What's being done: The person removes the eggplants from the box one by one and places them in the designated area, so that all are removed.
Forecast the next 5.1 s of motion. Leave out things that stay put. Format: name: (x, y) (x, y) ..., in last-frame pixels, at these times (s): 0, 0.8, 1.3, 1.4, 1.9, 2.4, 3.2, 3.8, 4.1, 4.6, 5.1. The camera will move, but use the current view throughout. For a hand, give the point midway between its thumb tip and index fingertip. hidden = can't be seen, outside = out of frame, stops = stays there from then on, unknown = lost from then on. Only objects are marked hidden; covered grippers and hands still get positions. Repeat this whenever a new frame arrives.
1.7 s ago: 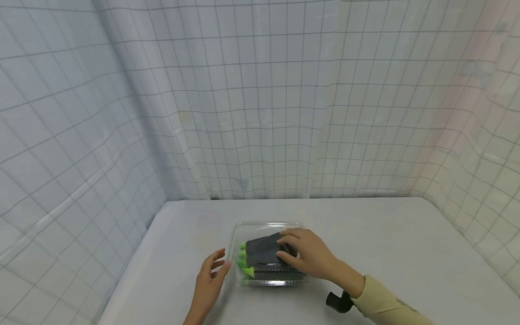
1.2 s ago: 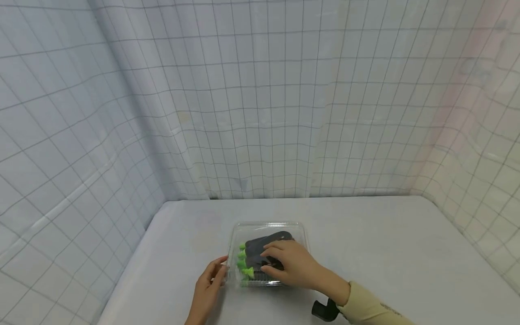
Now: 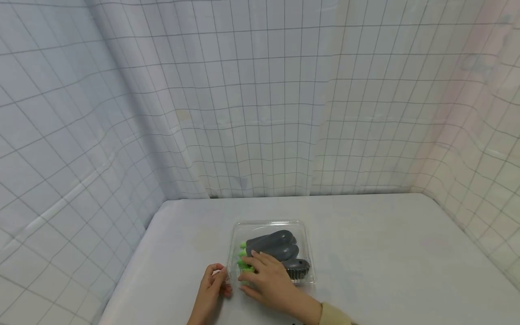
left hand: (217, 266) (220, 272) (219, 272) (219, 272) (218, 272) (218, 272) (218, 279) stops

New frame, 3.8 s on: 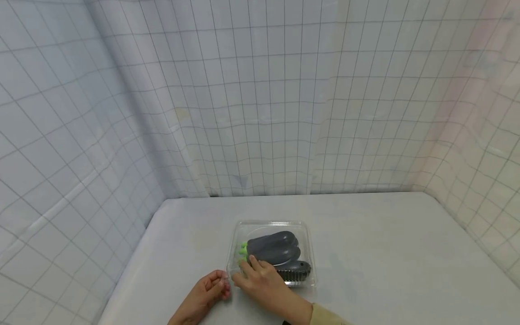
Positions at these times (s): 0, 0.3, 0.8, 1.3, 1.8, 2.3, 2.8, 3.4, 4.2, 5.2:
right hand: (230, 277) (231, 276) (228, 280) (228, 278) (229, 276) (230, 275) (220, 272) (225, 278) (224, 275) (225, 273)

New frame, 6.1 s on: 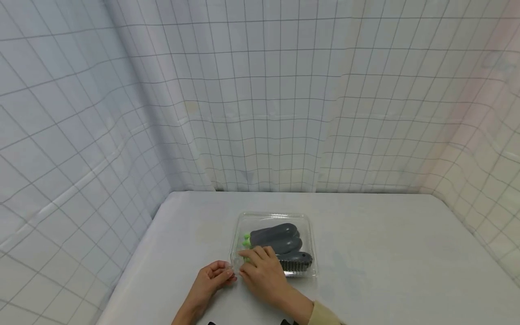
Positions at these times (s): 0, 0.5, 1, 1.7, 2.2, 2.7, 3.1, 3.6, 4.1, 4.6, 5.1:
left hand: (224, 269) (224, 269) (225, 269) (224, 269) (224, 269) (224, 269) (236, 270) (249, 268) (263, 268) (281, 271) (291, 272)
right hand: (232, 269) (249, 274) (271, 275) (287, 277) (293, 277) (296, 275) (299, 271) (297, 272) (297, 272) stops

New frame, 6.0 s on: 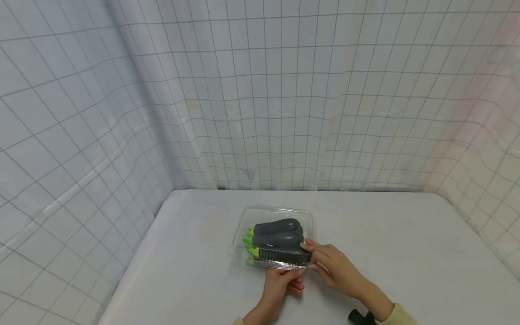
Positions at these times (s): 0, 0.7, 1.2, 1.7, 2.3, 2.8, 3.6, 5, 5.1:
left hand: (294, 271) (296, 271) (296, 271) (297, 271) (297, 271) (275, 267) (229, 252) (228, 237) (228, 237)
right hand: (303, 266) (304, 265) (305, 257) (306, 244) (308, 241) (308, 242) (308, 230) (304, 206) (303, 207)

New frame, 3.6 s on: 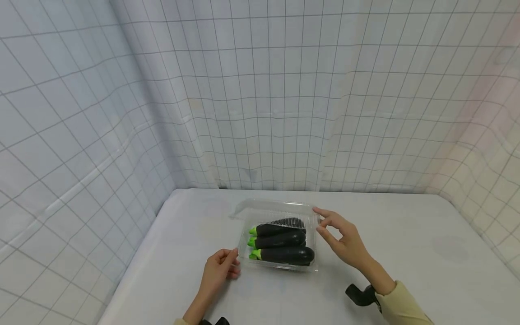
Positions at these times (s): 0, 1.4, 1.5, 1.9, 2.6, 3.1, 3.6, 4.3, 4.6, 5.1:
left hand: (230, 252) (229, 236) (230, 237) (230, 238) (231, 239) (231, 239) (231, 240) (228, 249) stops
right hand: (309, 230) (305, 207) (305, 208) (304, 212) (304, 215) (304, 218) (304, 220) (306, 222) (304, 221) (286, 255)

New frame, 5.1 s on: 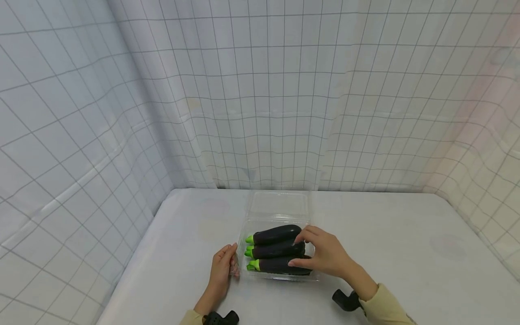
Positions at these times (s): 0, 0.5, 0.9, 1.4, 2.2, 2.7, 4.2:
dark eggplant with green stem: (282, 265) (282, 264) (282, 264) (281, 264) (280, 260) (283, 254) (312, 215)
right hand: (285, 254) (284, 263) (285, 265) (285, 265) (286, 263) (286, 256) (309, 221)

